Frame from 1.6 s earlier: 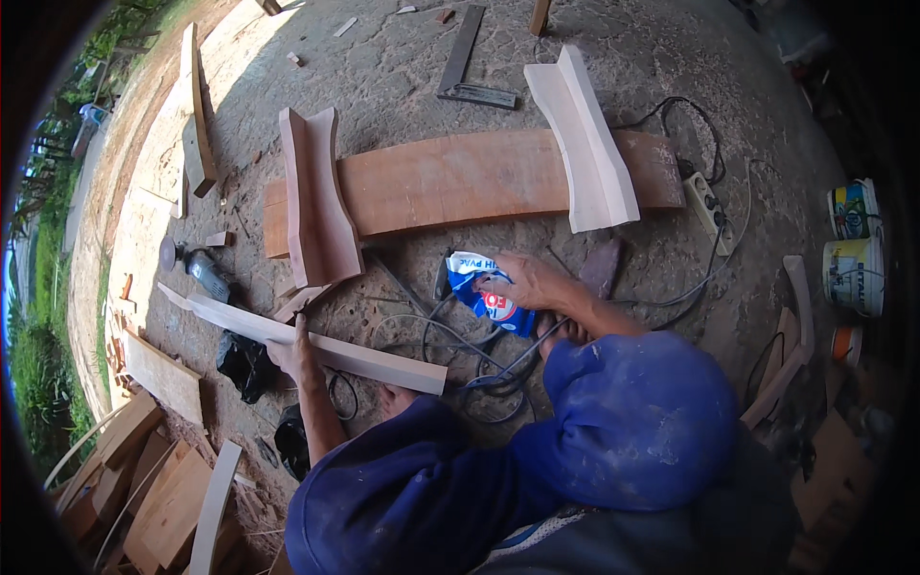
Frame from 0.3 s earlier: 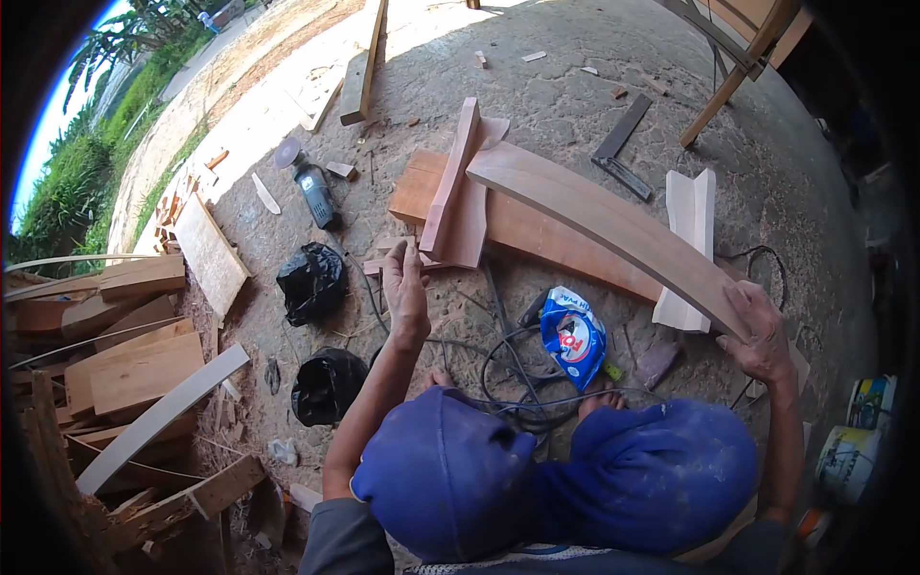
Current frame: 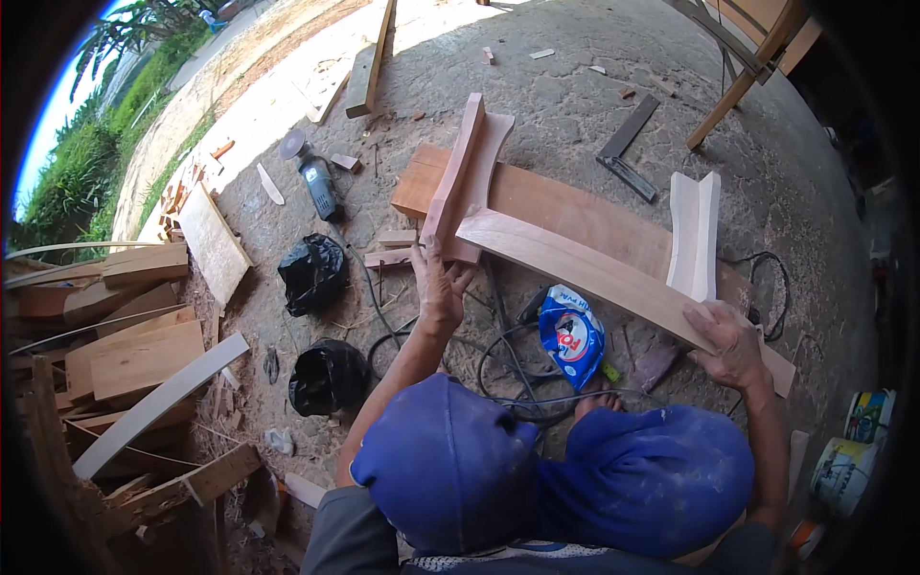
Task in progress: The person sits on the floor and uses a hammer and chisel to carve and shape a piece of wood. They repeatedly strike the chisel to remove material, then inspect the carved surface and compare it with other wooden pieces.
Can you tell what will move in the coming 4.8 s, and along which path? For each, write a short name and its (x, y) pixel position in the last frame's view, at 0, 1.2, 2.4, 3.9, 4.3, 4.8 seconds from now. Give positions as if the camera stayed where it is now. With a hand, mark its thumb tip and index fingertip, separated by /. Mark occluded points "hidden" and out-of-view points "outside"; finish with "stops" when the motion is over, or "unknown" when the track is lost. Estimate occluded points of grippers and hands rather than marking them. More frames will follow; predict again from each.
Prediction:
long curved wooden slat: (625, 285) (573, 277) (529, 288) hidden hidden (515, 325)
reddish carved wooden leg: (467, 178) (475, 167) (471, 169) hidden hidden (424, 154)
left hand: (432, 240)/(435, 238) (454, 230)/(473, 236) (452, 242)/(427, 240) unknown
right hand: (699, 357)/(689, 308) (661, 354)/(644, 303) (615, 383)/(611, 337) (615, 435)/(620, 420) (632, 472)/(638, 458) (616, 467)/(623, 453)

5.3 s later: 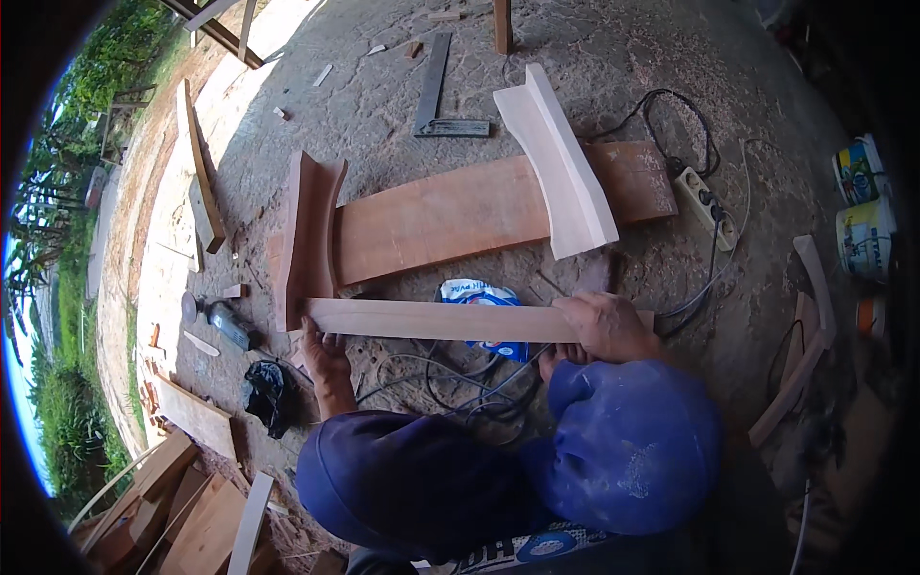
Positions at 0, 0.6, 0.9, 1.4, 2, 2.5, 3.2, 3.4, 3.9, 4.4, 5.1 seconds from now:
long curved wooden slat: (467, 322) (452, 309) (454, 305) (437, 305) (446, 306) (445, 310) (455, 317) (467, 316) (475, 319) (470, 329) (439, 267)
pale carved wooden leg: (558, 161) (558, 161) (558, 161) (558, 161) (558, 161) (558, 161) (558, 161) (558, 161) (558, 161) (557, 159) (557, 138)
thin marking stick: (552, 283) hidden hidden hidden (342, 274) (320, 277) (413, 251) (448, 243) hidden hidden hidden
left hand: (301, 318)/(311, 314) (316, 305)/(314, 315) (320, 303)/(319, 304) (320, 302)/(323, 301) (325, 304)/(327, 305) (324, 307)/(328, 309) (317, 307)/(320, 312) (317, 306)/(320, 308) (418, 331)/(373, 298) (469, 354)/(486, 304) (398, 323)/(390, 266)
right hand: (570, 323)/(569, 310) (544, 284)/(548, 274) (566, 280)/(575, 272) (550, 279)/(544, 261) (342, 254)/(349, 244) (329, 272)/(330, 270) (422, 287)/(418, 290) (475, 242)/(447, 241) (636, 302)/(652, 271) (587, 238)/(602, 218) (593, 207)/(604, 189)

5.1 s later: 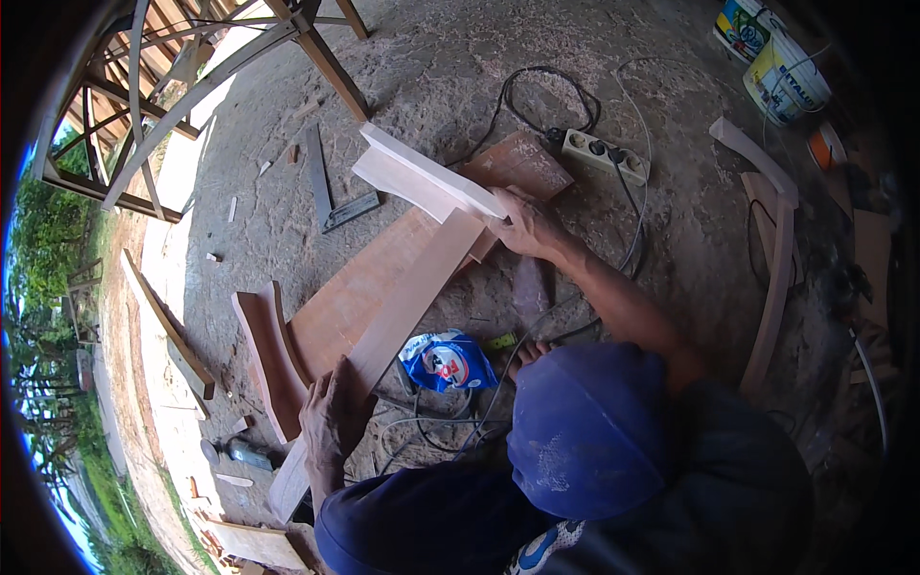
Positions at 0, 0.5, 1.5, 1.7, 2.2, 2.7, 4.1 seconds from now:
long curved wooden slat: (381, 342) (391, 329) (417, 331) (417, 328) (416, 337) (417, 345) (354, 362)
pale carved wooden leg: (428, 180) (422, 182) (421, 184) (420, 186) (410, 185) (406, 183) (421, 193)
thin marking stick: hidden (455, 181) (452, 219) (448, 214) hidden hidden hidden
left hand: (370, 402)/(341, 360) (376, 390)/(350, 342) (409, 388)/(385, 346) (408, 388)/(385, 345) (409, 391)/(387, 344) (411, 389)/(392, 346) (388, 432)/(343, 412)
right hand: (489, 222)/(492, 200) (500, 228)/(463, 195) (500, 227)/(468, 221) (498, 225)/(465, 217) (476, 197)/(452, 184) (473, 198)/(467, 194) (474, 178)/(461, 161)

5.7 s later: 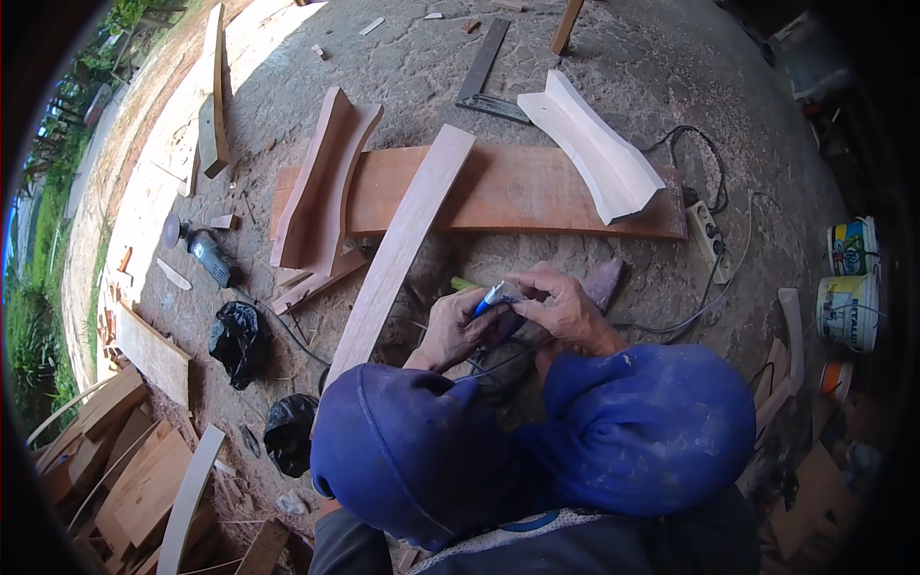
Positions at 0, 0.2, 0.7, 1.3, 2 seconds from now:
left hand: (503, 311)/(502, 304) (507, 312)/(505, 309) (514, 299)/(512, 309) (501, 291)/(493, 279) (634, 152)/(638, 144)
right hand: (522, 309)/(508, 283) (522, 311)/(508, 290) (527, 307)/(512, 283) (559, 295)/(541, 262) (629, 252)/(634, 208)

